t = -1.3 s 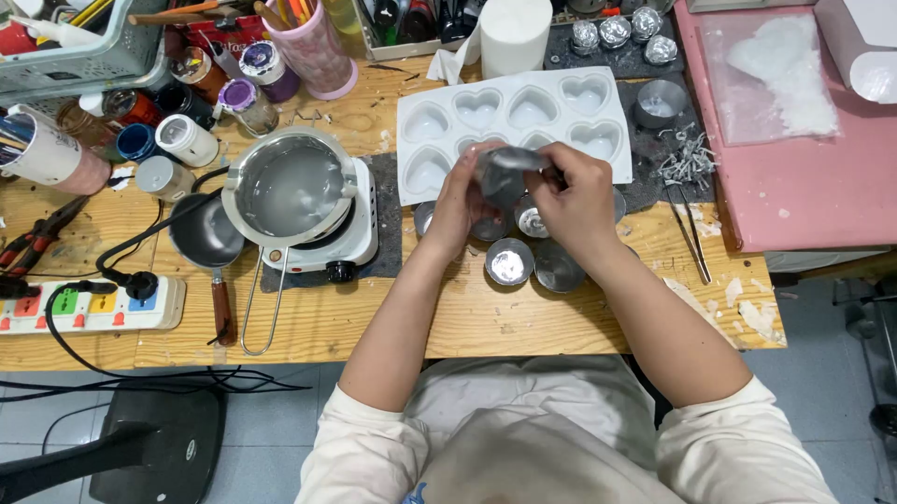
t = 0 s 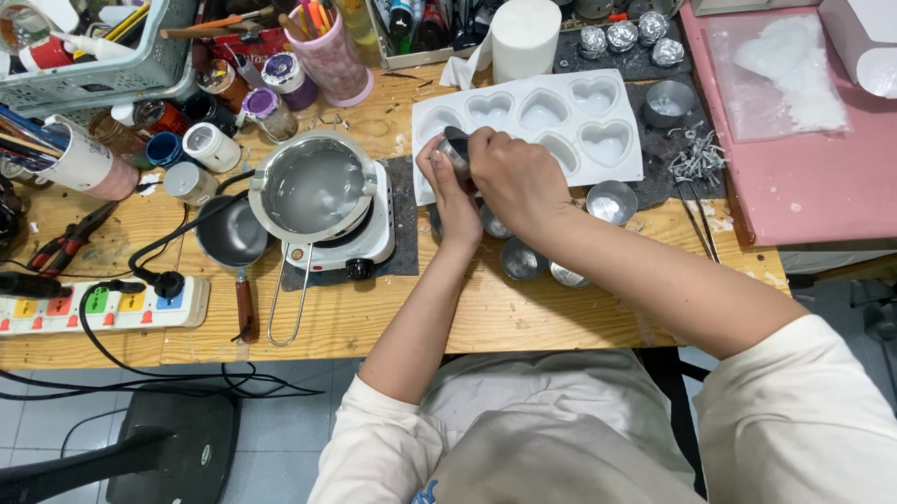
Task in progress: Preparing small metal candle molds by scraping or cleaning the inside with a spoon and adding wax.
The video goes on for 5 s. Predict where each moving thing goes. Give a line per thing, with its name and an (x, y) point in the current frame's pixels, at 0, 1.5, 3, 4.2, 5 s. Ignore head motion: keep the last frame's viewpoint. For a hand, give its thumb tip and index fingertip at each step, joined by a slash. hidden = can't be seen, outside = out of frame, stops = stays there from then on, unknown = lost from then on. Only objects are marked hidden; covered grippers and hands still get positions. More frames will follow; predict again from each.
small round metal candle mold: (451, 154) (450, 162) (464, 165) (466, 168) (472, 165)
metal spoon: (461, 144) (453, 163) (468, 165) (497, 152) (617, 130)
left hand: (432, 156)/(443, 136) (412, 150)/(450, 142) (432, 145)/(465, 149) (436, 143)/(474, 149) (440, 142)/(475, 134)
right hand: (492, 158)/(500, 138) (495, 161)/(493, 151) (506, 157)/(507, 141) (513, 152)/(527, 150) (621, 141)/(624, 132)

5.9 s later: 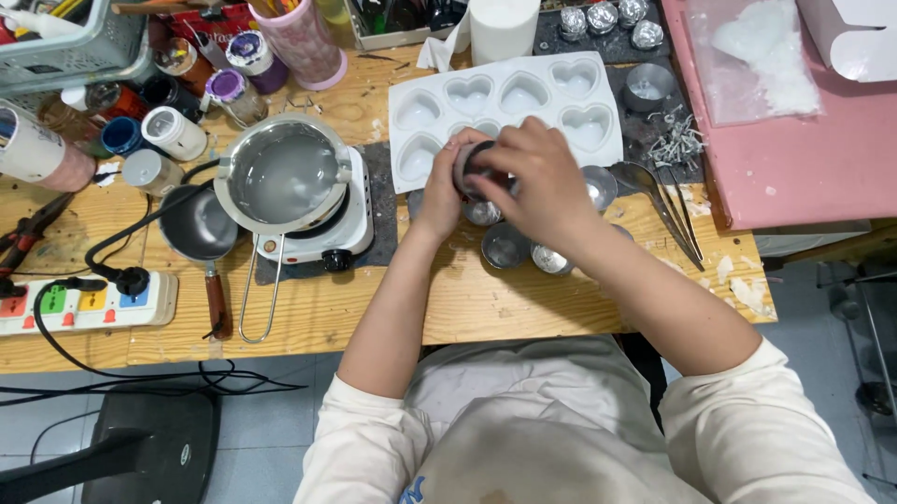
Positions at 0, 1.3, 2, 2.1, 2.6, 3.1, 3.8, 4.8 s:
small round metal candle mold: (476, 168) (473, 171) (478, 173) (477, 174) (478, 176) (468, 173) (475, 151) (231, 99)
metal spoon: (656, 199) (656, 199) (656, 199) (656, 199) (656, 198) (679, 146) (609, 123) (237, 117)
left hand: (451, 139)/(489, 151) (439, 141)/(479, 151) (446, 142)/(482, 155) (446, 142)/(482, 153) (449, 145)/(485, 158) (434, 147)/(480, 147) (435, 134)/(471, 120) (189, 75)/(226, 79)
right hand: (475, 185)/(480, 168) (517, 152)/(523, 148) (649, 134)/(653, 117) (646, 130)/(650, 110) (651, 200)/(671, 179) (691, 131)/(697, 127) (601, 122)/(604, 117) (307, 132)/(259, 89)

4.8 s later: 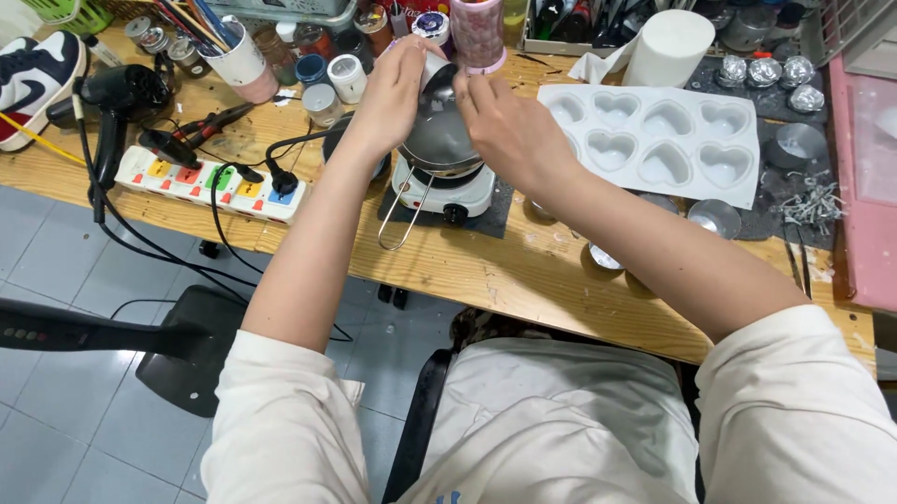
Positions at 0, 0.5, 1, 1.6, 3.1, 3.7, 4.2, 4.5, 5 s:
small round metal candle mold: (435, 73) (442, 75) (436, 82) (429, 86) (568, 124) (625, 141) (601, 151) (599, 153) (608, 162)
metal spoon: (446, 87) (454, 83) (446, 92) (442, 100) (605, 90) (646, 127) (620, 141) (612, 144) (618, 154)
left hand: (416, 44)/(436, 55) (428, 44)/(443, 64) (418, 47)/(432, 66) (409, 50)/(423, 69) (524, 97)/(567, 81) (586, 118)/(628, 105) (568, 133)/(602, 126) (567, 132)/(601, 129) (586, 134)/(617, 142)
right hand: (486, 117)/(468, 70) (487, 118)/(471, 72) (491, 128)/(474, 80) (491, 123)/(469, 85) (664, 122)/(643, 76) (684, 151)/(689, 140) (654, 157)/(642, 153) (647, 164)/(644, 157) (653, 170)/(652, 167)

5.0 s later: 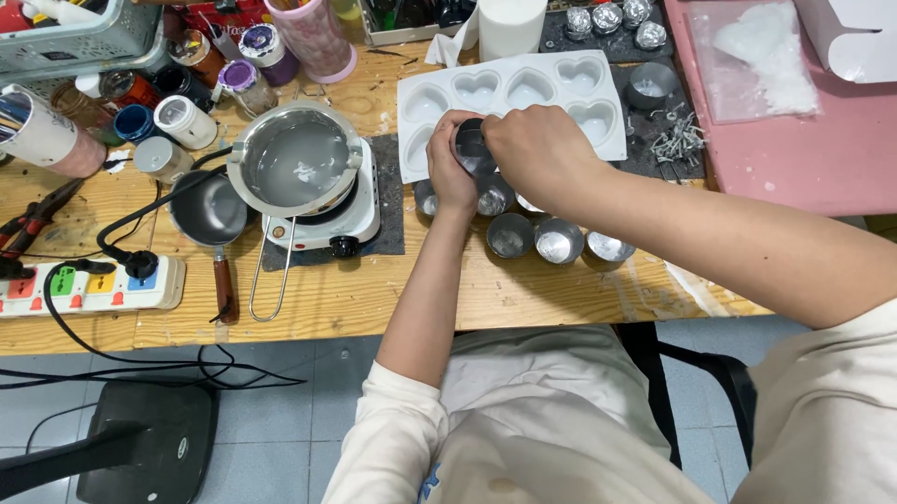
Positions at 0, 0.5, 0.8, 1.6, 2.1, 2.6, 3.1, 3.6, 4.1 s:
small round metal candle mold: (475, 146) (477, 146) (481, 146) (482, 153) (476, 151) (487, 153) (493, 156) (495, 153) (507, 154)
metal spoon: (476, 140) (484, 143) (486, 142) (488, 149) (476, 156) (489, 150) (495, 150) (500, 150) (518, 154)
left hand: (444, 123)/(477, 123) (446, 122)/(480, 124) (458, 117)/(490, 127) (462, 123)/(492, 135) (460, 121)/(490, 126) (465, 121)/(496, 131) (474, 131)/(496, 143) (469, 127)/(497, 137) (485, 129)/(512, 136)
right hand: (514, 148)/(513, 144) (523, 152)/(515, 151) (530, 158)/(530, 160) (530, 158)/(528, 150) (520, 151)/(526, 145) (527, 145)/(533, 135) (529, 155)/(528, 149) (511, 157)/(522, 162) (511, 157)/(539, 177)

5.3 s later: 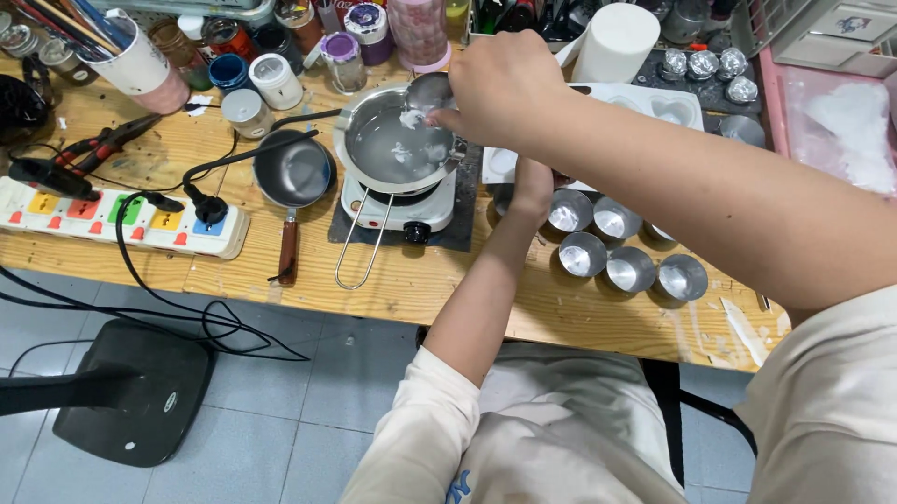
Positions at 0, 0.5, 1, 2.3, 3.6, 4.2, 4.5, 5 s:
small round metal candle mold: hidden hidden hidden (584, 157) (568, 150) (600, 145) (608, 150) (610, 157)
metal spoon: (442, 92) (433, 89) (446, 75) (636, 151) (548, 234) (418, 267) (416, 272) (411, 278)
left hand: (545, 127)/(567, 140) (555, 130)/(570, 137) (560, 132)/(570, 134) (556, 133)/(592, 123) (543, 124)/(565, 131) (569, 119)/(598, 119) (577, 124)/(606, 125) (576, 130)/(609, 131)
right hand: (436, 124)/(492, 95) (419, 112)/(481, 85) (411, 112)/(504, 90) (608, 159)/(614, 153) (557, 232)/(537, 209) (432, 246)/(409, 230) (436, 248)/(404, 230) (437, 254)/(413, 234)

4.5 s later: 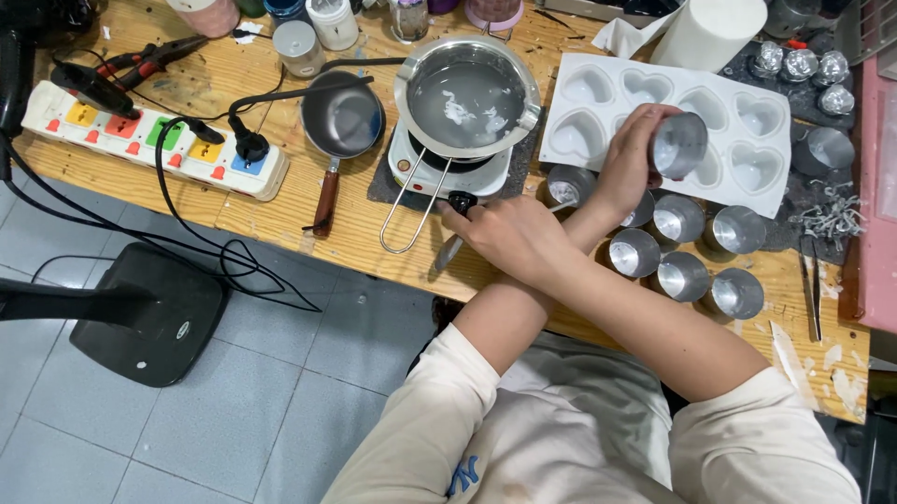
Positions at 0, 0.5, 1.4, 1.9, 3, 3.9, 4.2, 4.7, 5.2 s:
small round metal candle mold: (678, 146) (678, 153) (646, 150) (642, 134) (631, 149) (631, 154) (642, 156) (651, 151) (623, 127)
metal spoon: (453, 249) (446, 254) (448, 245) (718, 149) (650, 145) (646, 149) (647, 155) (661, 154) (647, 105)
left hand: (650, 112)/(680, 117) (646, 119)/(682, 124) (619, 120)/(647, 117) (617, 99)/(655, 101) (609, 112)/(641, 128) (625, 111)/(651, 136) (628, 118)/(657, 134) (632, 122)/(663, 127) (593, 99)/(627, 101)
right hand: (477, 227)/(446, 203) (477, 233)/(455, 209) (471, 231)/(464, 214) (760, 154)/(769, 151) (691, 165)/(690, 170) (683, 179)/(689, 176) (690, 177)/(675, 175) (659, 156)/(682, 199) (652, 107)/(688, 160)

